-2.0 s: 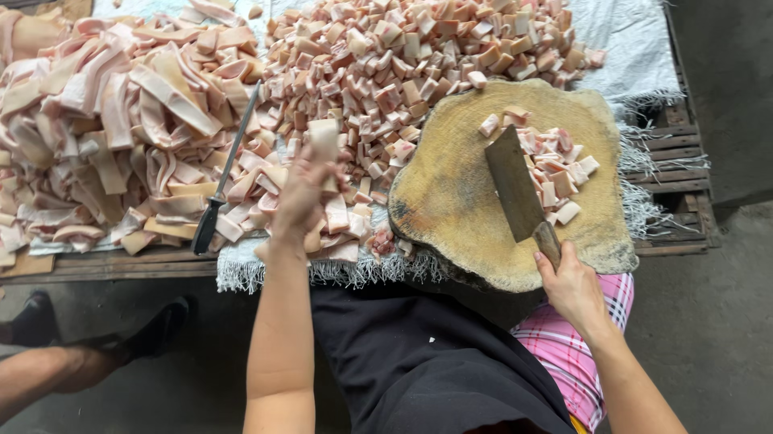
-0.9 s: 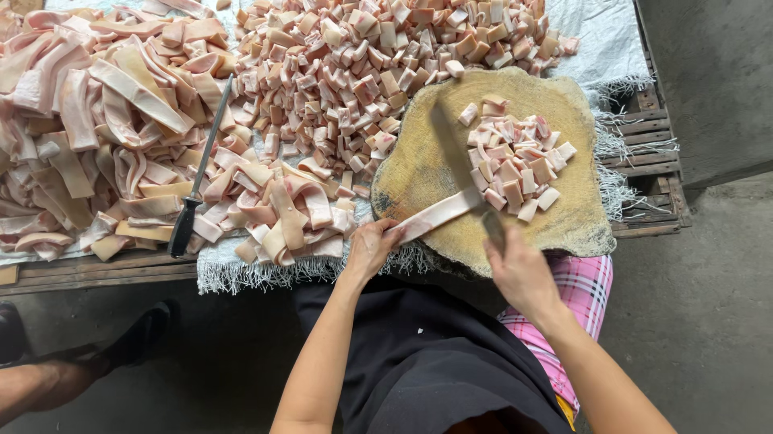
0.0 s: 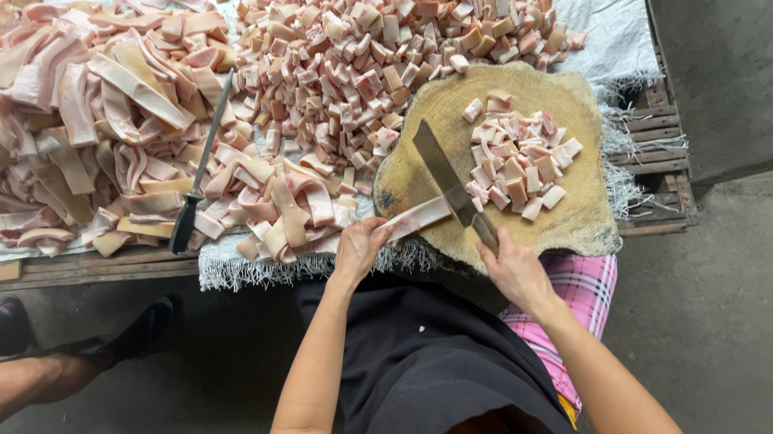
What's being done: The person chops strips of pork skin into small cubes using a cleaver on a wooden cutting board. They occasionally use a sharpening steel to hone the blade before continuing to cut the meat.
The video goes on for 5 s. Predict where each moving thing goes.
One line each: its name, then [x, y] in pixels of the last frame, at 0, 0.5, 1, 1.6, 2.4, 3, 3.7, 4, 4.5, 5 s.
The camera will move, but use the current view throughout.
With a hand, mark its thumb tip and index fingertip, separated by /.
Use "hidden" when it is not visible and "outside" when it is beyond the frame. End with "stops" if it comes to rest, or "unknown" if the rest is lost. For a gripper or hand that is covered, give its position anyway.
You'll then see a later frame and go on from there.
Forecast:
cleaver with wooden handle: [449, 183] [500, 114] [500, 130] [510, 153] [496, 129] [490, 157] [506, 127] [454, 192] [473, 142] [436, 156]
pale pork skin strip: [417, 218] [435, 213] [434, 213] [438, 213] [443, 211] [444, 213] [444, 207] [442, 213] [445, 208] [435, 211]
left hand: [391, 226]/[387, 222] [414, 220]/[409, 216] [420, 218]/[415, 214] [429, 215]/[425, 211] [436, 214]/[430, 212] [437, 211]/[437, 211] [432, 209]/[428, 207] [432, 209]/[429, 205] [422, 204]/[423, 198] [439, 210]/[430, 207]
right hand: [480, 244]/[496, 237] [512, 225]/[525, 223] [523, 228]/[536, 222] [529, 225]/[541, 223] [526, 232]/[539, 222] [518, 237]/[530, 234] [527, 228]/[541, 226] [483, 256]/[500, 250] [496, 244]/[512, 228] [464, 214]/[475, 215]

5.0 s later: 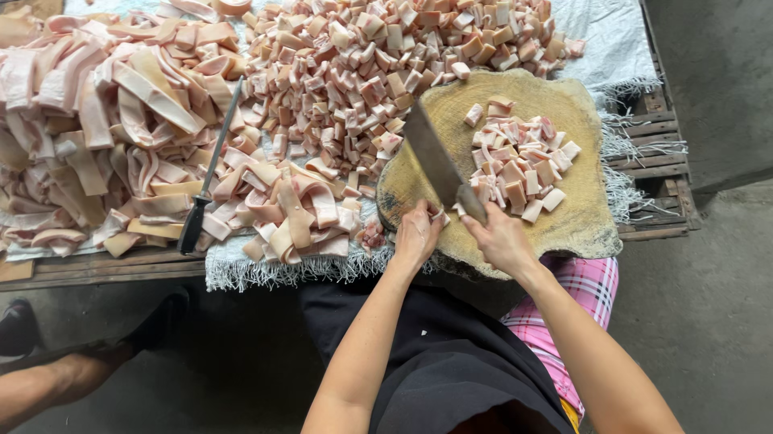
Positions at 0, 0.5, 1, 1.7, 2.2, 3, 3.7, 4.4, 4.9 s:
cleaver with wooden handle: [440, 163] [451, 220] [502, 184] [504, 183] [494, 181] [474, 183] [464, 161] [454, 177] [483, 108]
long pork skin strip: [294, 212] [287, 212] [286, 183] [454, 223] [429, 226] [417, 226] [413, 217] [412, 219] [406, 222]
left hand: [442, 216]/[434, 213] [336, 220]/[312, 203] [295, 168]/[300, 181] [417, 260]/[420, 238] [391, 241]/[388, 226] [385, 238]/[384, 230] [383, 230]/[382, 223] [389, 231]/[386, 224] [380, 233]/[378, 225]
right hand: [466, 219]/[477, 221] [484, 277]/[497, 268] [522, 250]/[540, 242] [524, 249]/[539, 248] [513, 241]/[529, 237] [495, 235]/[508, 233] [481, 213]/[496, 213] [481, 233]/[497, 232] [500, 205]/[514, 207]

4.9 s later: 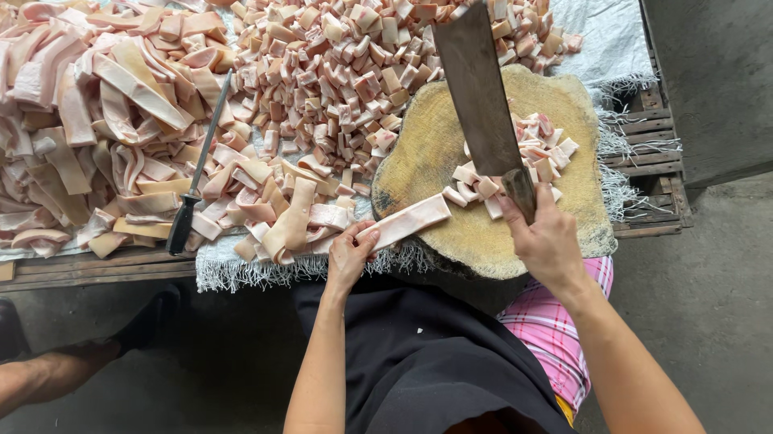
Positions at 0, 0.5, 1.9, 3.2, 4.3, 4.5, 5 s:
cleaver with wooden handle: [484, 106] [458, 166] [467, 174] [441, 183] [473, 98] [436, 186] [491, 91]
long pork skin strip: [406, 222] [402, 211] [411, 210] [424, 208] stops
left hand: [377, 232]/[375, 225] [378, 225]/[376, 217] [396, 215]/[391, 205] [413, 205]/[409, 203] [423, 202]/[415, 195] [422, 204]/[415, 198] [393, 196]/[386, 184]
right hand: [501, 205]/[515, 207] [485, 225]/[500, 220] [492, 229]/[505, 230] [467, 238]/[486, 227] [491, 216]/[504, 211] [461, 240]/[479, 230] [496, 215]/[512, 211]

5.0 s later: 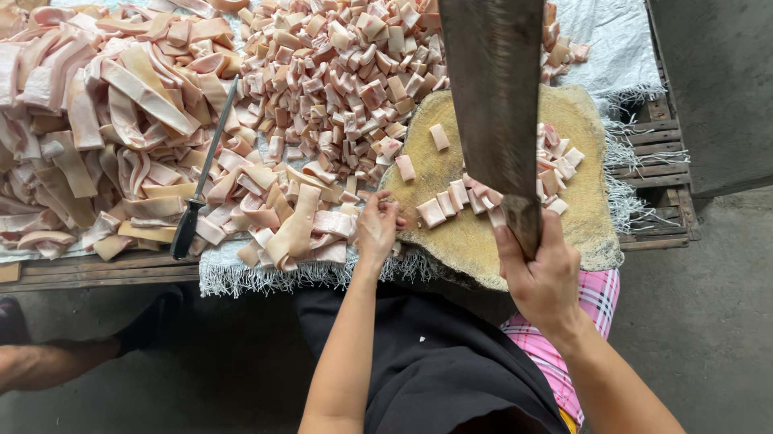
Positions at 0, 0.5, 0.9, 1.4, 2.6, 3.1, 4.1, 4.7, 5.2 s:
cleaver with wooden handle: [498, 102] [483, 116] [435, 194] [478, 171] [473, 101] [432, 70] [529, 148] [537, 133] [505, 163]
small heap of pork skin cubes: [541, 171] [541, 171] [541, 171] [525, 170] [451, 41] outside hidden hidden hidden
left hand: [396, 203]/[390, 190] [395, 170]/[387, 154] [377, 198]/[368, 187] [432, 222]/[426, 212] [427, 113]/[427, 71] [376, 74]/[349, 24] [408, 76]/[424, 55] [373, 84]/[382, 75] [325, 176]/[314, 154]
right hand: [500, 229]/[517, 225] [504, 240]/[518, 233] [462, 257]/[480, 250] [506, 222]/[505, 228] [469, 163]/[483, 166] [463, 129]/[470, 126] [539, 204]/[555, 204] [545, 192]/[560, 191] [520, 225]/[538, 221]

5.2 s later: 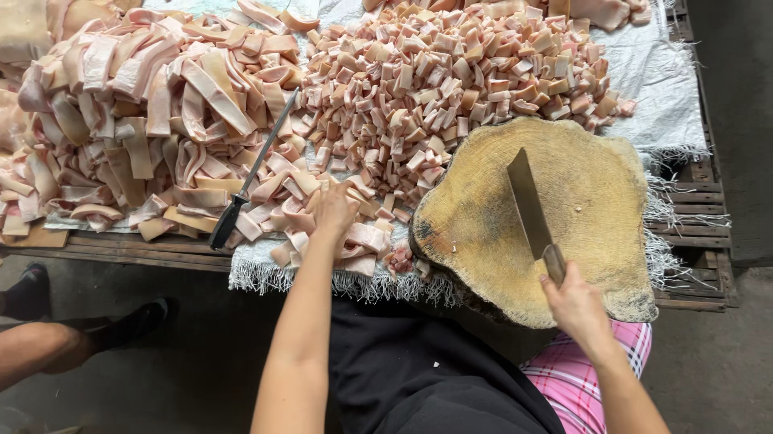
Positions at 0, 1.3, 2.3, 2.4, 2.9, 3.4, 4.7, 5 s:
cleaver with wooden handle: [534, 213] [518, 215] [519, 214] [518, 212] [515, 215] [481, 214] [525, 164] [484, 217]
short pale pork skin strip: hidden [305, 237] [420, 198] [462, 201] [455, 237] [449, 242] [457, 235] [454, 237]
left hand: [355, 204]/[347, 182] [325, 236]/[325, 232] [413, 189]/[414, 187] [455, 191]/[450, 196] [437, 241]/[427, 226] [429, 244]/[423, 237] [443, 231]/[440, 228] [443, 232]/[440, 230]
right hand: [546, 275]/[563, 273] [530, 279]/[549, 271] [529, 276]/[548, 269] [529, 275]/[548, 269] [527, 273]/[542, 268] [501, 273]/[519, 268] [529, 254]/[537, 261] [507, 274]/[520, 276]

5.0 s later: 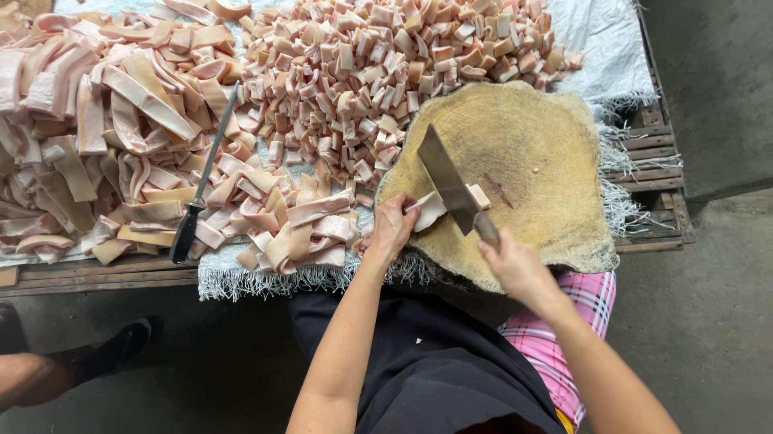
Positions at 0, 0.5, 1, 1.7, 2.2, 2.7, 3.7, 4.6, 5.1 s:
cleaver with wooden handle: [453, 187] [439, 193] [471, 148] [432, 155] [458, 165] [435, 169] [517, 184] stops
narrow pink pork skin strip: [320, 209] [320, 209] [320, 209] [320, 209] [320, 209] [320, 209] [320, 209] [392, 194] [431, 180]
left hand: [415, 208]/[412, 206] [419, 203]/[414, 198] [422, 201]/[420, 196] [431, 207]/[426, 201] [436, 213]/[431, 199] [433, 209]/[426, 202] [303, 216]/[292, 210] [366, 187]/[362, 191] [423, 171]/[432, 175]
right hand: [481, 242]/[495, 242] [465, 250]/[482, 242] [493, 233]/[507, 233] [456, 211]/[472, 203] [482, 240]/[497, 237] [458, 229]/[472, 224] [525, 241]/[538, 250] stops

